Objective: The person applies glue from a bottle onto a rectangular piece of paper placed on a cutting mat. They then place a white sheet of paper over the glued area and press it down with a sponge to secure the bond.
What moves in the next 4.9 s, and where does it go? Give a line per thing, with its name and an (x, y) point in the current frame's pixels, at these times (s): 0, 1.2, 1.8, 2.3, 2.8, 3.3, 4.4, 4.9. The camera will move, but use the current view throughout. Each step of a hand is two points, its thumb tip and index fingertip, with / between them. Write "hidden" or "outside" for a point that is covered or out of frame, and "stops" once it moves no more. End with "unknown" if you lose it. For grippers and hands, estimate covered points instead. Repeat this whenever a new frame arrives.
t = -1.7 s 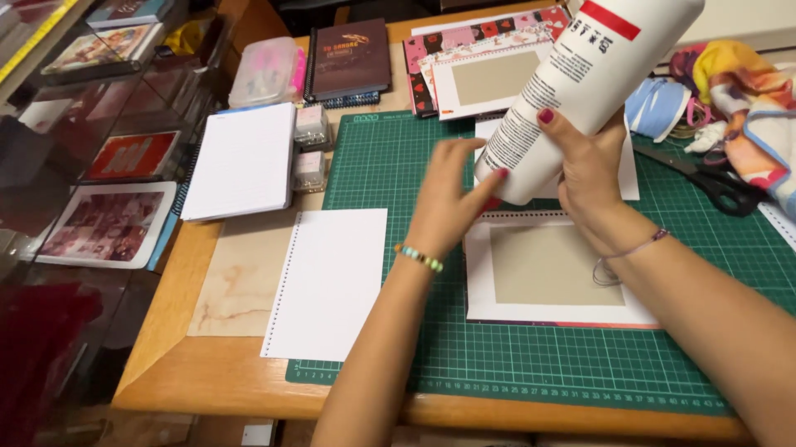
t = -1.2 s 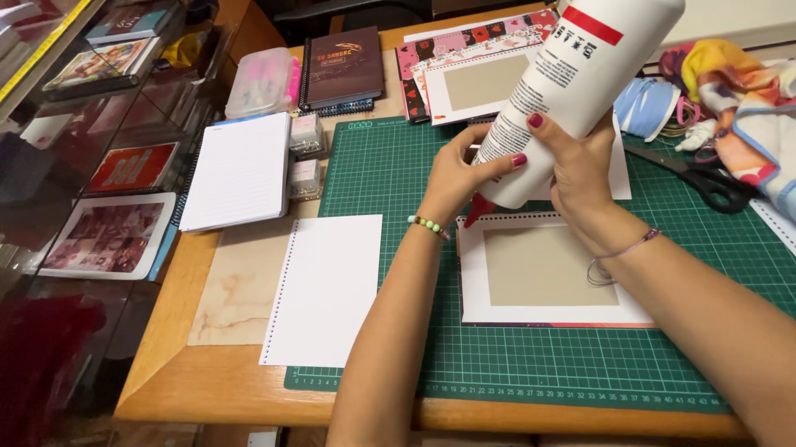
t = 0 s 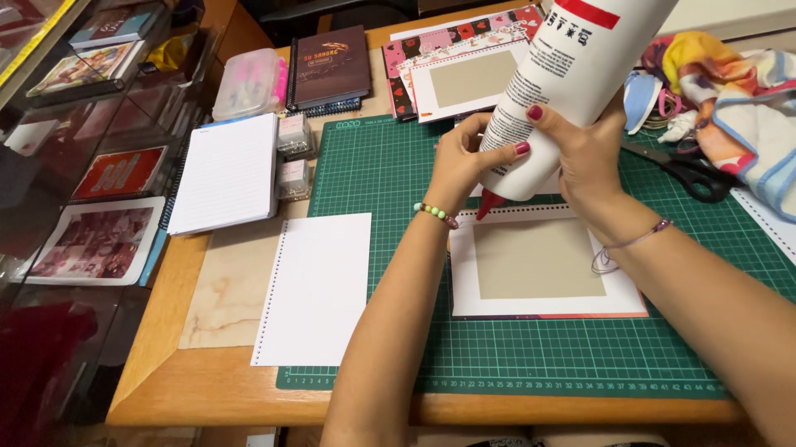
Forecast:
white glue bottle with red nozzle: (567, 77) (672, 68) (745, 65) (782, 65) outside outside (773, 109) (767, 116)
left hand: (523, 150)/(511, 127) (606, 146)/(591, 123) (667, 145)/(646, 121) (698, 145)/(678, 122) (710, 151)/(686, 126) (725, 166)/(693, 149) (709, 193)/(667, 179) (709, 203)/(663, 190)
right hand: (532, 108)/(584, 66) (627, 100)/(683, 62) (694, 97)/(760, 61) (730, 99)/(777, 77) (744, 101)/outside (757, 114)/outside (728, 144)/(769, 103) (725, 151)/(758, 105)

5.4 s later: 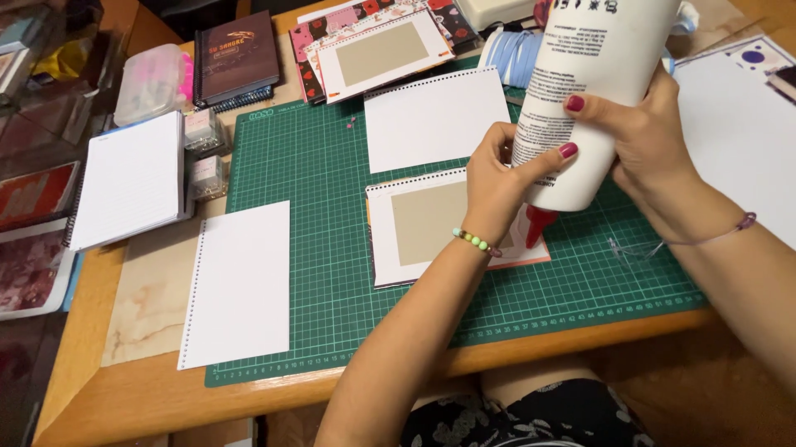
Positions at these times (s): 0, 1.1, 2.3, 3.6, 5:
white glue bottle with red nozzle: (597, 62) (540, 78) (445, 116) (368, 137) (341, 112)
left hand: (568, 151)/(532, 150) (527, 159)/(496, 159) (447, 179)/(426, 174) (378, 193)/(364, 191) (351, 173)/(340, 174)
right hand: (567, 101)/(594, 53) (522, 110)/(539, 59) (432, 132)/(465, 83) (357, 150)/(379, 112) (331, 134)/(350, 82)

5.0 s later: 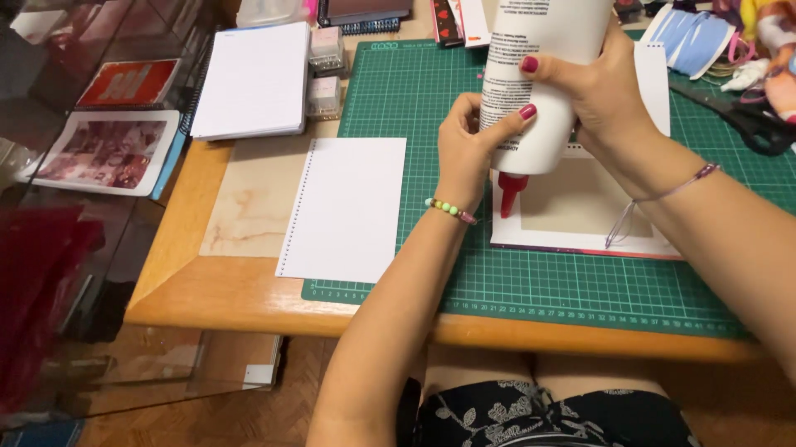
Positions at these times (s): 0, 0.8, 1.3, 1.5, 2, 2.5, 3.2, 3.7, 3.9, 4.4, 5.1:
white glue bottle with red nozzle: (547, 40) (545, 7) outside (545, 1) outside outside (398, 8) stops
left hand: (526, 113)/(502, 115) (526, 79)/(499, 82) (529, 64)/(504, 63) (530, 65)/(507, 62) (518, 82)/(494, 54) (354, 96)/(355, 79) (375, 95)/(382, 81) (403, 87)/(394, 69) (491, 106)/(496, 88) (535, 153)/(518, 125) (510, 142)/(492, 125)
right hand: (523, 63)/(554, 12) (522, 28)/outside (526, 16)/outside (527, 18)/outside (514, 34)/outside outside (413, 28)/(371, 40) (481, 83)/(450, 76) (572, 86)/(531, 83) (710, 146)/(696, 121) (706, 148)/(693, 129)

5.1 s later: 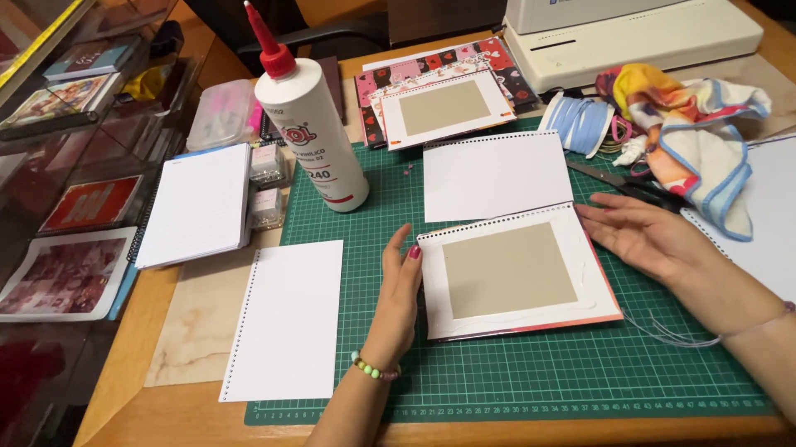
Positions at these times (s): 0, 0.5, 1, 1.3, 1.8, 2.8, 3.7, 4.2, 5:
notebook cover board with grey centre and white border: (507, 271) (510, 273) (488, 190) (474, 174) (467, 201) (474, 218) (472, 216) (471, 215) (459, 205)
left hand: (414, 250)/(407, 226) (400, 246)/(404, 226) (415, 215)/(397, 202) (470, 202)/(426, 188) (446, 234)/(410, 176) (447, 244)/(421, 180) (446, 243)/(419, 179) (444, 243)/(416, 180) (435, 235)/(402, 176)
right hand: (607, 218)/(595, 200) (593, 226)/(586, 197) (595, 190)/(625, 157) (578, 189)/(614, 156) (595, 157)/(563, 130) (582, 174)/(562, 115) (574, 188)/(546, 147) (553, 234)/(523, 184) (554, 229)/(526, 182)

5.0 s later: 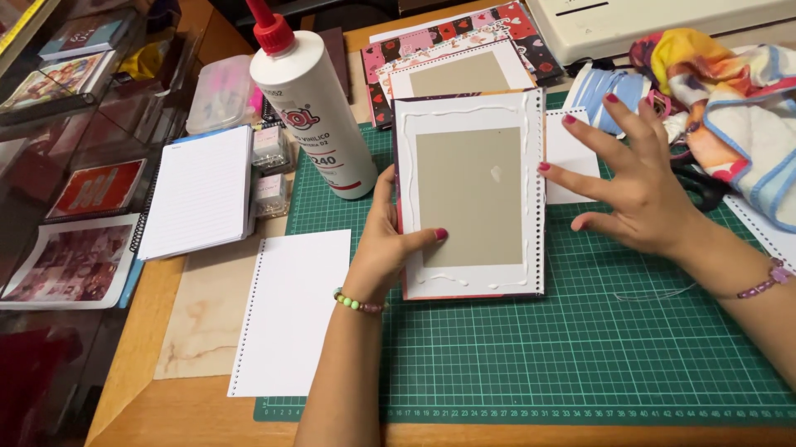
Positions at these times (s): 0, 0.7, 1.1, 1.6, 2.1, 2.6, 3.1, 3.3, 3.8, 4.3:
notebook cover board with grey centre and white border: (470, 196) (452, 184) (452, 183) (460, 187) (454, 183) (456, 180) (473, 193) (473, 194) (467, 189) (460, 179)
left hand: (445, 233)/(408, 166) (433, 222)/(393, 164) (431, 223)/(394, 164) (439, 226)/(401, 162) (434, 222)/(395, 161) (434, 220)/(396, 158) (447, 226)/(413, 162) (446, 227)/(415, 162) (442, 224)/(408, 159) (440, 218)/(401, 157)
right hand: (577, 227)/(546, 174) (565, 242)/(530, 201) (566, 263)/(532, 224) (521, 287)/(491, 223) (570, 281)/(532, 227) (619, 314)/(551, 280) (583, 118)/(530, 95) (577, 117)/(527, 97) (568, 186)/(523, 158) (568, 263)/(522, 229)

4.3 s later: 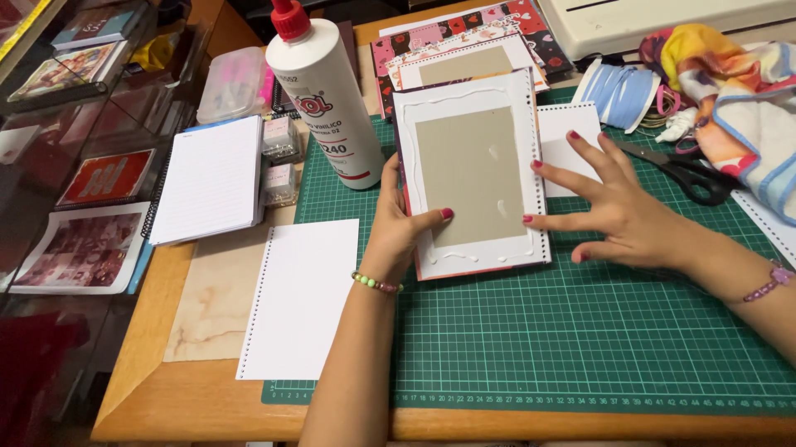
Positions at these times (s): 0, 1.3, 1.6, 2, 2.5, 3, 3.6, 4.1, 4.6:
notebook cover board with grey centre and white border: (470, 175) (456, 164) (458, 164) (469, 170) (474, 174) (467, 172) (477, 178) (479, 176) (491, 176)
left hand: (450, 213)/(412, 153) (440, 203)/(395, 152) (442, 205)/(398, 151) (449, 210)/(410, 151) (452, 212)/(411, 151) (446, 211)/(406, 153) (453, 215)/(417, 153) (456, 215)/(417, 154) (476, 215)/(423, 152)
right hand: (576, 259)/(531, 225) (567, 288)/(526, 233) (570, 277)/(533, 223) (570, 251)/(534, 190) (557, 205)/(531, 143) (566, 201)/(538, 140) (547, 164)/(527, 107) (542, 143)/(529, 82) (502, 144)/(490, 77)

